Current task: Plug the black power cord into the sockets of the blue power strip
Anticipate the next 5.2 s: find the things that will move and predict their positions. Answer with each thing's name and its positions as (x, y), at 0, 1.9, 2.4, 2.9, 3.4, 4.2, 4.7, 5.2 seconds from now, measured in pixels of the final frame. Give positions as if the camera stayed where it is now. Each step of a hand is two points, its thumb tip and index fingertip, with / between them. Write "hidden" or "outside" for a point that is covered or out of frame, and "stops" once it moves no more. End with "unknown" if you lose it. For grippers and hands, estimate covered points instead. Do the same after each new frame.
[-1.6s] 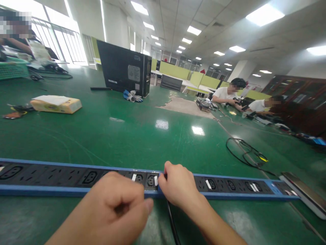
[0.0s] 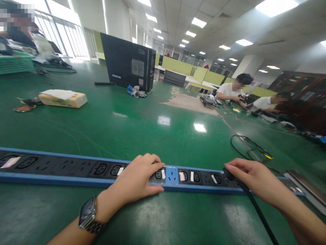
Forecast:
black power cord with plug: (230, 174) (214, 178) (213, 179) (213, 178) (211, 178) (208, 176) (212, 179) (254, 182)
right hand: (226, 167)/(226, 173) (208, 169)/(211, 176) (208, 169)/(211, 176) (209, 167)/(209, 172) (207, 168)/(208, 174) (204, 170)/(206, 176) (206, 171)/(205, 177) (254, 176)/(249, 178)

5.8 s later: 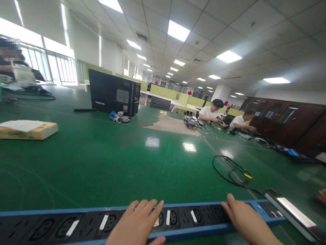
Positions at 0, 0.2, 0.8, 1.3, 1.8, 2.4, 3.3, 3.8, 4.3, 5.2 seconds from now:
black power cord with plug: (229, 210) (229, 208) (234, 210) (229, 210) (280, 189) (260, 207) (258, 208) (276, 209) (267, 209) (268, 207)
right hand: (226, 201)/(228, 206) (223, 201)/(226, 207) (225, 197)/(232, 208) (224, 201)/(229, 208) (269, 187)/(275, 194) (253, 200)/(255, 204) (253, 204)/(261, 216) (271, 203)/(273, 213) (263, 205)/(268, 213) unknown

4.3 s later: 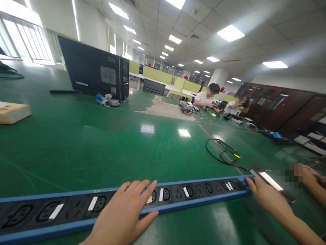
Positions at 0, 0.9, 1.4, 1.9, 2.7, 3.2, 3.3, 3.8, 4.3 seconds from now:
black power cord with plug: (251, 183) (251, 181) (252, 180) (252, 181) (252, 182) (267, 173) (256, 172) (199, 192) (184, 193)

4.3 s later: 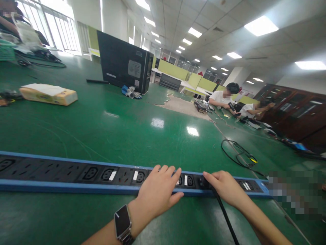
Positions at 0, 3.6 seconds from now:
black power cord with plug: (205, 182) (171, 181)
left hand: (183, 195)/(183, 171) (125, 185)/(130, 187)
right hand: (202, 173)/(215, 192) (165, 171)/(173, 186)

